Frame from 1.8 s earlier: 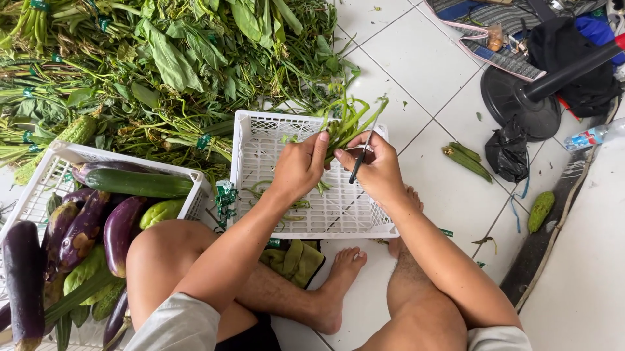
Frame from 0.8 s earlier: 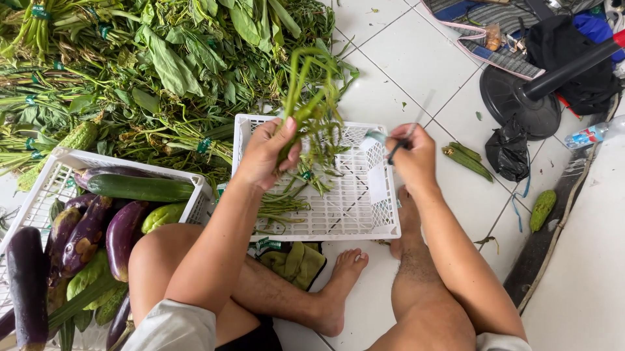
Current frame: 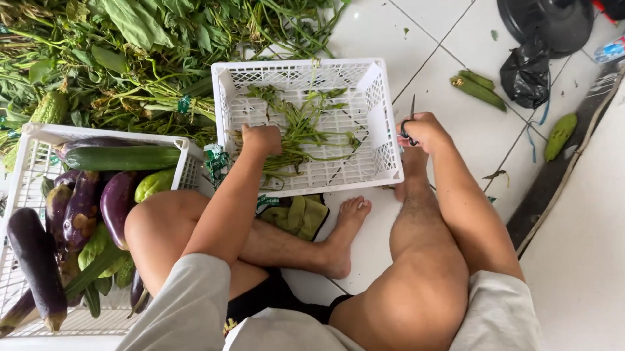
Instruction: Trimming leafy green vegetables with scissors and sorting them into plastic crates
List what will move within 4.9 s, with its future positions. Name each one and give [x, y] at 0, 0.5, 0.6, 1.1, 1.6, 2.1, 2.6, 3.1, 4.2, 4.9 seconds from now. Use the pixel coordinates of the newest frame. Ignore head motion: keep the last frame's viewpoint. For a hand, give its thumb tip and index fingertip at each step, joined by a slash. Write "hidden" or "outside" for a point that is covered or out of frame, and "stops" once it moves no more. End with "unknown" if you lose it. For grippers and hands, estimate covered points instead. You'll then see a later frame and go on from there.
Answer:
scissors with black and blue handles: [408, 127] [401, 127] [399, 127] [399, 126] [397, 125] [377, 111] [379, 143] [366, 124] [305, 114] [289, 123]
bunch of thin green stems: [298, 132] [299, 132] [298, 132] [298, 133] [298, 134] [283, 147] [283, 147] [283, 147] hidden hidden
bunch of leafy green stems: [178, 102] [178, 102] [178, 102] [178, 102] [178, 102] [178, 102] [178, 102] [202, 127] [269, 118] [269, 115]
green tape band: [184, 103] [184, 103] [184, 103] [184, 103] [184, 103] [184, 103] [184, 103] hidden hidden [282, 127]
left hand: [271, 146]/[269, 151] [279, 149]/[276, 158] [281, 150]/[277, 158] [282, 150]/[281, 159] [281, 151]/[279, 157] [177, 117]/[174, 110] [66, 92]/[40, 76] [194, 123]/[189, 115] [266, 174]/[272, 104] [256, 111]/[262, 112]
right hand: [403, 128]/[400, 126] [390, 130]/[393, 127] [392, 129]/[392, 126] [398, 130]/[394, 129] [396, 130]/[393, 127] [366, 120]/[374, 120] [368, 150]/[374, 147] [353, 130]/[361, 120] [286, 126]/[290, 120] [274, 141]/[287, 128]

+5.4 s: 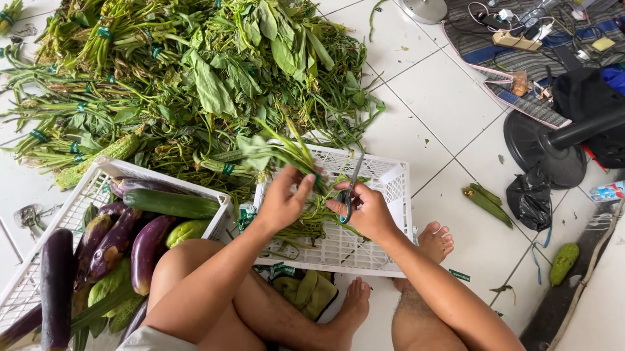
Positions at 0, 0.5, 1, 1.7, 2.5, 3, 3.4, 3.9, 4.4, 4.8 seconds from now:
scissors with black and blue handles: [349, 194] [339, 209] [326, 217] [326, 213] [346, 195] [351, 192] [352, 192] [352, 193] [375, 189] [420, 194]
bunch of leafy green stems: [308, 171] [262, 150] [286, 166] [293, 171] [313, 186] [316, 188] [319, 191] [317, 191] [305, 182] [302, 181]
green tape band: [318, 182] [308, 177] [294, 170] [301, 177] [321, 195] [323, 194] [329, 193] [329, 193] [347, 186] [397, 193]
left hand: [311, 176]/[315, 168] [278, 161]/[280, 157] [279, 159]/[288, 171] [288, 164]/[293, 182] [312, 185]/[307, 201] [317, 192]/[317, 206] [314, 199]/[313, 209] [322, 194]/[317, 204] [306, 178]/[315, 180] [303, 178]/[310, 187]
right hand: [327, 205]/[336, 189] [326, 221]/[332, 201] [318, 238]/[319, 214] [318, 232]/[329, 207] [327, 205]/[338, 188] [326, 196]/[345, 195] [332, 194]/[346, 192] [335, 196]/[346, 192] [360, 187]/[371, 186] [411, 197]/[415, 195]

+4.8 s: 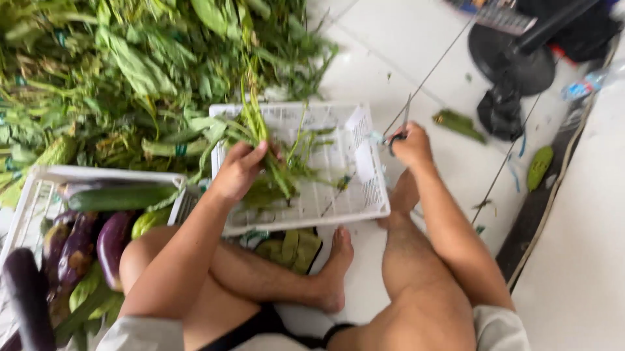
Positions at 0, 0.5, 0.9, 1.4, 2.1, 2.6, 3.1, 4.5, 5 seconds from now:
scissors with black and blue handles: [400, 135] [407, 147] [393, 156] [394, 135] [366, 148] [361, 151] [354, 156] [365, 156] [405, 137]
bunch of leafy green stems: [264, 148] [279, 153] [286, 151] [299, 167] [304, 168] [307, 171] [309, 171] [304, 174] [288, 188]
green tape band: [377, 139] [394, 165] hidden hidden hidden hidden hidden hidden hidden
left hand: [263, 145]/[274, 152] [285, 162]/[284, 175] [286, 168]/[292, 164] [282, 195]/[282, 179] [278, 184]/[284, 180] [291, 177]/[285, 179] [285, 180]/[279, 182] [281, 179]/[281, 179] [251, 167]/[266, 165]
right hand: [392, 140]/[396, 137] [413, 157]/[412, 154] [393, 168]/[388, 164] [380, 138]/[389, 136] [351, 155]/[359, 148] [345, 159]/[353, 151] [337, 167]/[344, 157] [350, 155]/[358, 151] [383, 144]/[397, 139]

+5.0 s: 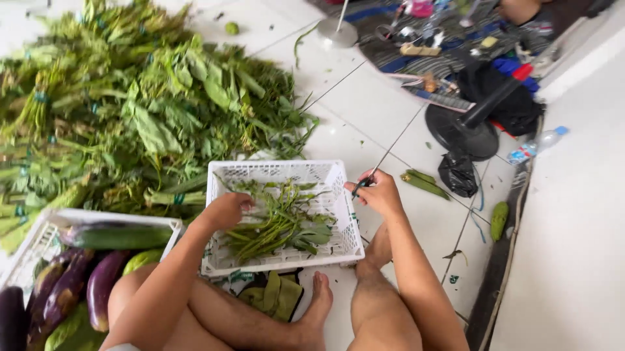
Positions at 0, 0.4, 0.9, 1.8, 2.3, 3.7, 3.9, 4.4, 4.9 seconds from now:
scissors with black and blue handles: [366, 180] [369, 200] [422, 240] [367, 258] [330, 266] [331, 195] [319, 188] [309, 203] [326, 176]
bunch of green beans: [177, 198] [177, 198] [177, 198] [177, 198] hidden [274, 182] [260, 183] [264, 195] [257, 178]
green tape band: [179, 198] [179, 198] [179, 198] hidden hidden [285, 183] [272, 189] [278, 205] [268, 175]
left hand: [237, 208]/[250, 207] [193, 211]/[209, 211] [137, 256]/[158, 244] [171, 206]/[166, 200] [160, 167]/[149, 170] [263, 203]/[282, 173] [251, 207]/[265, 181] [252, 215]/[271, 194] [254, 193]/[267, 183]
right hand: [349, 186]/[360, 183] [359, 221]/[363, 202] [411, 261]/[403, 242] [361, 283]/[353, 260] [326, 278]/[318, 253] [350, 213]/[337, 190] [337, 207]/[327, 186] [331, 210]/[312, 201] [335, 202]/[323, 179]

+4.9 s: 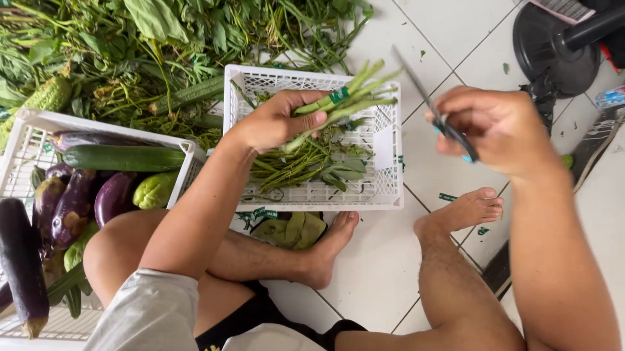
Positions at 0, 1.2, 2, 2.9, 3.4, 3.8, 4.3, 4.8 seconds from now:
scissors with black and blue handles: [437, 117] [390, 112] [375, 129] [395, 128] [419, 123] [423, 151] [415, 157] [406, 160]
bunch of green beans: [337, 102] [362, 97] [354, 135] [353, 136] [311, 129] [313, 143] [317, 135] [319, 140]
green tape band: [339, 95] [375, 102] [355, 120] [366, 132] [386, 131] [403, 160] [403, 160] [396, 155]
left hand: [325, 121]/[341, 108] [359, 120]/[353, 115] [361, 121]/[368, 125] [376, 113]/[369, 105] [328, 111]/[327, 106] [306, 141]/[306, 128] [311, 161]/[305, 153] [265, 116]/[249, 113]
right hand: [440, 156]/[432, 120] [359, 115]/[377, 99] [353, 130]/[364, 130] [373, 134]/[383, 121] [400, 136]/[404, 126] [426, 158]/[426, 156] [402, 163]/[406, 160] [392, 165]/[403, 163]

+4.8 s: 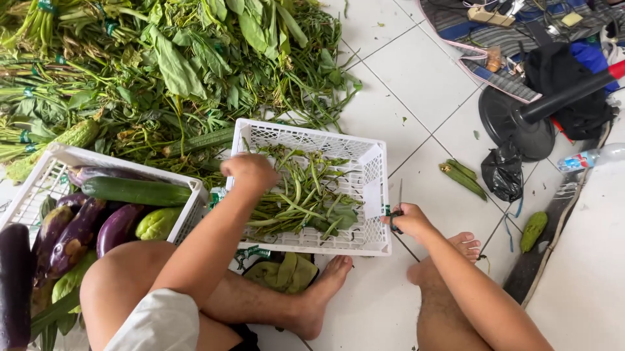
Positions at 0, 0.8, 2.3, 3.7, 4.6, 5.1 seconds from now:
scissors with black and blue handles: [397, 214] [449, 220] [411, 310] [276, 232] [284, 248] [268, 236]
small white plastic crate: [311, 189] [338, 181] stops
small bundle of green stalks: hidden hidden hidden hidden [71, 91] [84, 54]
olive green cloth: [283, 272] [283, 272] [167, 322] [116, 344] hidden hidden
green tape band: [388, 210] [425, 208] hidden hidden hidden hidden
left hand: [269, 174]/[255, 172] [282, 202]/[262, 188] [99, 346]/[102, 322] [101, 143]/[88, 140] [65, 86]/[82, 93] [115, 71]/[113, 67]
right hand: [385, 218]/[395, 217] [433, 224]/[439, 221] [398, 348]/[396, 289] [264, 225]/[264, 229] [273, 236]/[274, 245] [255, 230]/[258, 233]

